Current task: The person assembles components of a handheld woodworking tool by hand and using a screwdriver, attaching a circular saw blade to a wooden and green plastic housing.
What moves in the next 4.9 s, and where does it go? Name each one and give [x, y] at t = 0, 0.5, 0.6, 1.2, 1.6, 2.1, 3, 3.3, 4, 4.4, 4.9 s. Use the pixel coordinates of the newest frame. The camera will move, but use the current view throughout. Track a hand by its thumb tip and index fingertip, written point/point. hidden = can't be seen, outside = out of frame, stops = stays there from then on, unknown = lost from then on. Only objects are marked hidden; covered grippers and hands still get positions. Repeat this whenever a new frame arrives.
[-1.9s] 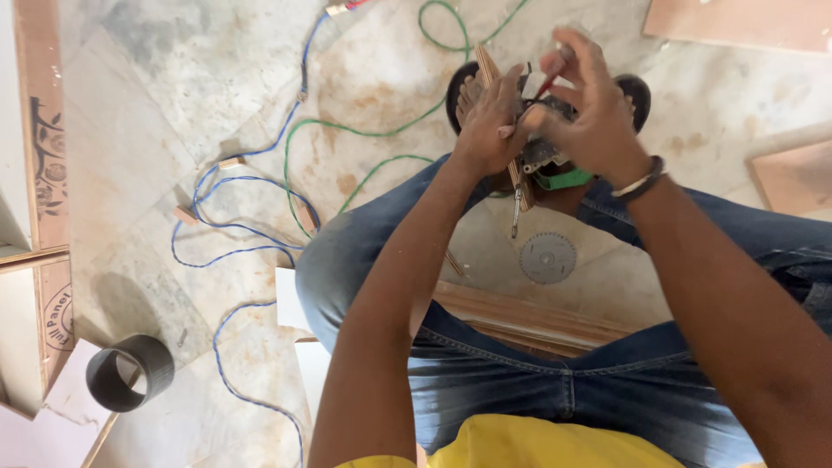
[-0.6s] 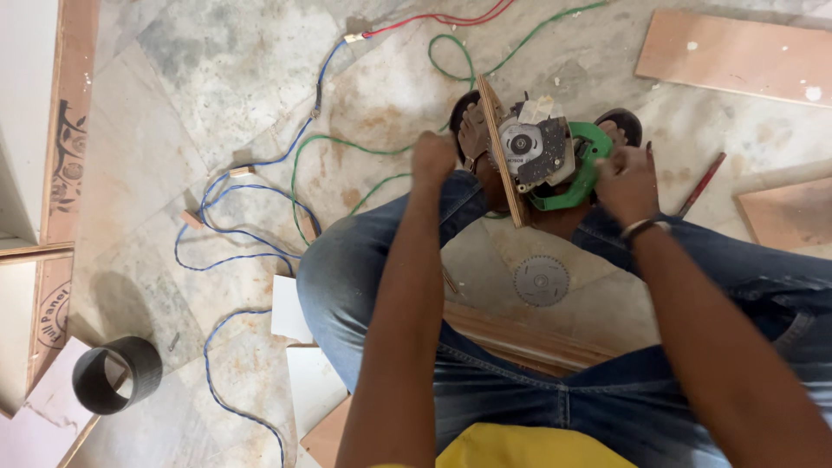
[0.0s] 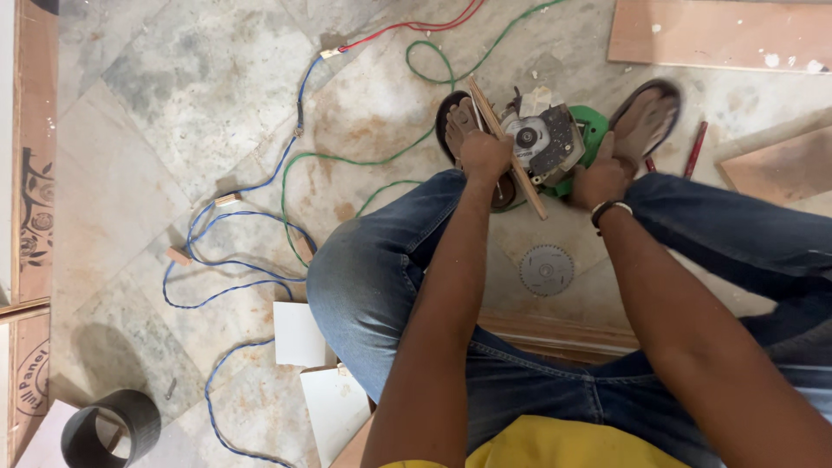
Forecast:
green circular saw with wooden base: [549, 140] [560, 138] [559, 140] [549, 162] [567, 153] [583, 149] [576, 135] stops
thin metal screwdriver: [478, 122] [502, 123] [501, 132] [470, 171] [498, 211] [552, 226] stops
worn grey printed saw blade: [525, 138] [537, 131] [534, 135] [524, 173] [546, 163] [563, 156] [554, 150] stops
black round flange washer: [526, 137] [538, 130] [536, 134] [526, 170] [548, 160] [565, 154] [562, 149] stops
small metal bolt: [526, 137] [538, 130] [536, 134] [526, 170] [548, 160] [565, 154] [567, 145] stops
left hand: [511, 134]/[488, 143] [533, 137]/[517, 159] [530, 142]/[516, 164] [474, 186]/[487, 199] [495, 217]/[484, 217] [541, 162]/[530, 170] [545, 154]/[528, 165] stops
right hand: [578, 170]/[616, 133] [574, 154]/[606, 144] [575, 155]/[607, 142] [591, 165]/[611, 136] [596, 150]/[622, 129] [626, 140]/[642, 122] [568, 146]/[578, 145] stops

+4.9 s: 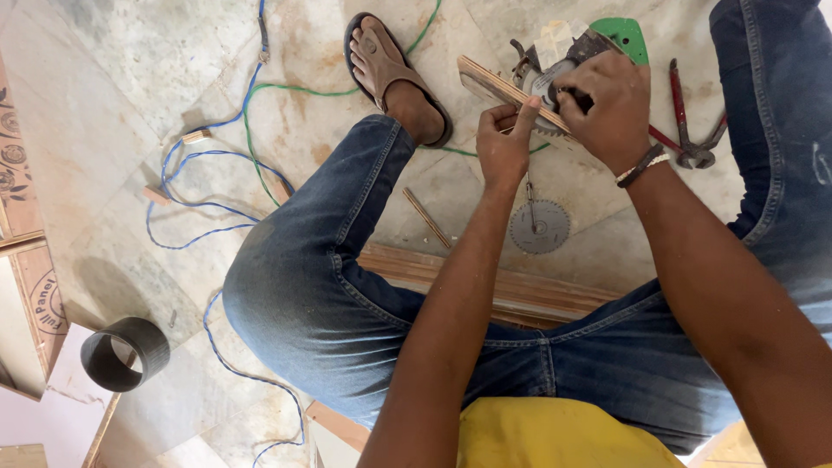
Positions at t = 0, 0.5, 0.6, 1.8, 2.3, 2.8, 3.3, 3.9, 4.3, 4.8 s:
green circular saw with wooden base: [573, 74] [573, 75] [573, 74] [557, 77] [557, 74] [556, 76] [557, 76] [561, 76] [563, 75] [569, 88]
worn grey printed saw blade: [547, 94] [548, 94] [550, 93] [529, 98] [527, 98] [527, 99] [528, 99] [535, 101] [542, 97] [549, 97]
black round flange washer: [556, 91] [556, 91] [557, 90] [538, 99] [537, 97] [537, 99] [538, 99] [544, 99] [549, 95] [551, 95]
small metal bolt: [559, 90] [560, 90] [560, 89] [545, 95] [544, 94] [545, 96] [545, 94] [547, 96] [550, 91] [602, 58]
left hand: [535, 101]/[514, 111] [535, 101]/[514, 113] [535, 102]/[514, 113] [513, 109]/[507, 125] [514, 108]/[507, 124] [513, 110]/[506, 126] [514, 109]/[507, 124] [519, 108]/[512, 123] stops
right hand: [563, 98]/[568, 88] [561, 96]/[572, 93] [565, 96]/[566, 92] [542, 104]/[549, 92] [539, 105]/[547, 96] [537, 106]/[553, 95] [539, 105]/[550, 93] [548, 104]/[550, 94] [543, 109]/[557, 90] [618, 44]/[614, 46]

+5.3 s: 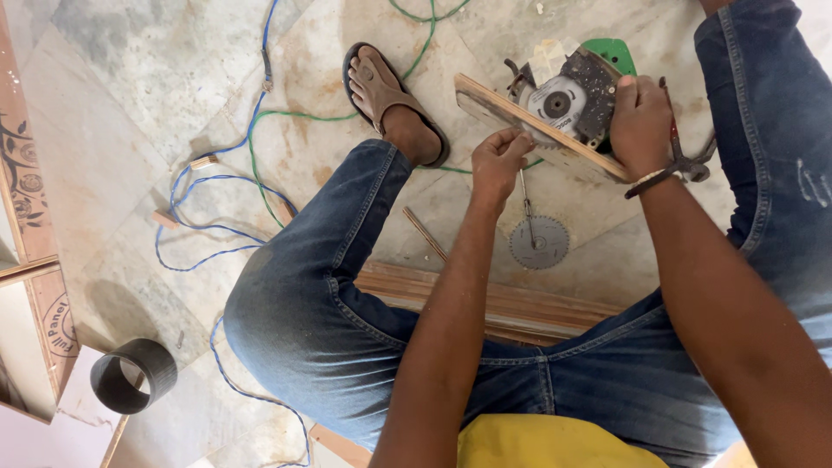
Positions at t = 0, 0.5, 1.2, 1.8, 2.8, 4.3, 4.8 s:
green circular saw with wooden base: [576, 99] [572, 101] [575, 101] [568, 104] [556, 102] stops
worn grey printed saw blade: [555, 107] [549, 110] [540, 132] [522, 149] [522, 160] [490, 219] [490, 219]
black round flange washer: [556, 104] [551, 107] [547, 121] [541, 123] [553, 102] [559, 104] [561, 103]
left hand: [526, 137]/[525, 136] [522, 139]/[525, 137] [511, 159]/[516, 159] [501, 160]/[502, 161] [507, 178]/[507, 181] [558, 274]/[570, 257] [555, 270]/[564, 255]
right hand: [627, 77]/[625, 93] [621, 77]/[613, 93] [623, 78]/[615, 92] [615, 82]/[619, 83] [552, 117]/[558, 99] [559, 121]/[565, 101] [558, 120]/[566, 101]

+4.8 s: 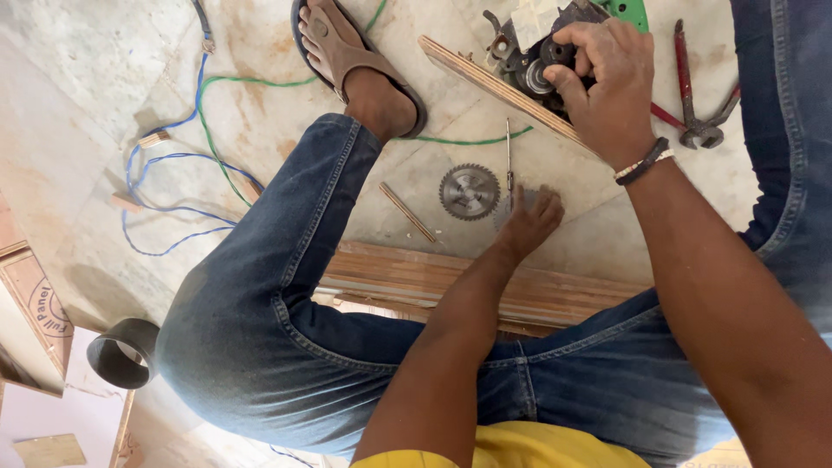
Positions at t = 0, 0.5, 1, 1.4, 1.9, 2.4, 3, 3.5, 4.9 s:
shiny silver saw blade: [520, 212] [530, 203] [525, 190] [520, 176] [505, 140] [514, 107] [519, 91] [514, 95] [491, 99]
black round flange washer: [556, 52] [550, 57] [558, 46] [575, 37] [571, 41] [564, 41] [549, 55] [540, 64] [535, 71]
left hand: [548, 225]/[558, 208] [545, 227]/[554, 207] [554, 192]/[558, 176] [488, 140]/[488, 140] [462, 114]/[468, 109] [477, 97]/[487, 91] [495, 94]/[492, 90] [491, 92]/[490, 87] [469, 53]/[447, 48]
right hand: [553, 74]/[563, 51] [541, 80]/[554, 58] [553, 67]/[565, 43] [572, 61]/[584, 39] [568, 61]/[580, 39] [558, 64]/[568, 41] [541, 72]/[552, 46] [536, 81]/[541, 58] [534, 92]/[535, 70]

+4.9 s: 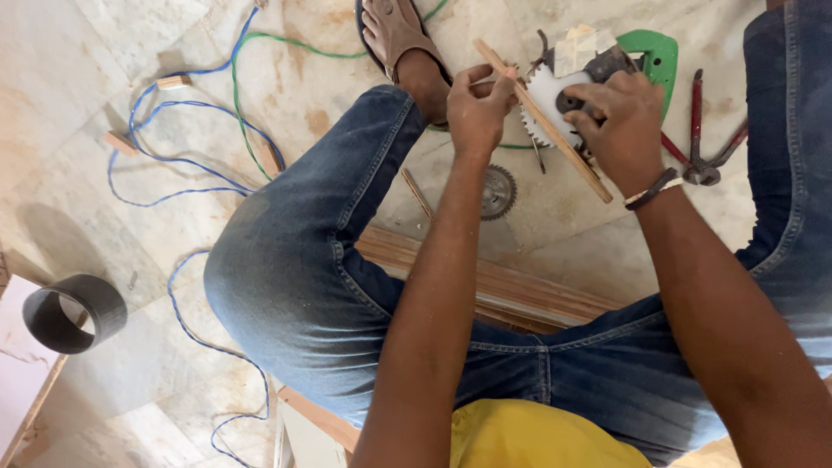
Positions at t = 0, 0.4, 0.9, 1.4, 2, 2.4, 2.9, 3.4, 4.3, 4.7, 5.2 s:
green circular saw with wooden base: [591, 83] [603, 74] [609, 70] [612, 72] [613, 83] [614, 78] [600, 80] [601, 71] [602, 87] [601, 78] [607, 77]
shiny silver saw blade: [555, 105] [568, 95] [574, 92] [576, 95] [586, 95] [584, 93] [580, 95] [582, 91] [578, 100] [572, 95] [577, 92]
black round flange washer: [571, 101] [582, 92] [589, 90] [591, 92] [593, 90] [594, 90] [590, 90] [590, 89] [588, 99] [585, 94] [587, 91]
small metal bolt: hidden hidden hidden hidden [626, 99] [612, 93] [596, 87] stops
left hand: [514, 72]/[488, 65] [536, 62]/[502, 9] [545, 60]/[506, 9] [546, 62]/[508, 8] [544, 61]/[506, 11] [549, 61]/[509, 9] [551, 55]/[509, 15] [557, 53]/[506, 9] [553, 61]/[508, 14] [545, 60]/[505, 8] [543, 60]/[505, 10]
right hand: [565, 119]/[571, 100] [586, 110]/[584, 90] [591, 105]/[598, 87] [591, 101]/[597, 78] [640, 103]/[634, 84] [622, 93]/[613, 87] [611, 88]/[604, 80] [602, 92]/[603, 77] [595, 103]/[597, 95] [587, 99]/[591, 92] [602, 96]/[603, 91]

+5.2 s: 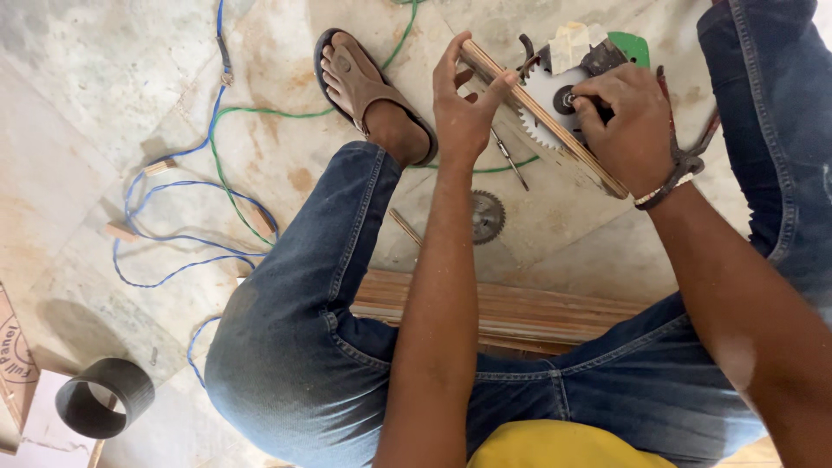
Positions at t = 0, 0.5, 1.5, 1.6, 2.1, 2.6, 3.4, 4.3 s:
right hand: [583, 102]/[582, 98] [580, 106]/[573, 97] [574, 104]/[572, 97] [577, 107]/[575, 93] [572, 104]/[576, 92] [573, 108]/[572, 101] [574, 104]/[580, 102] [565, 104]/[581, 103]

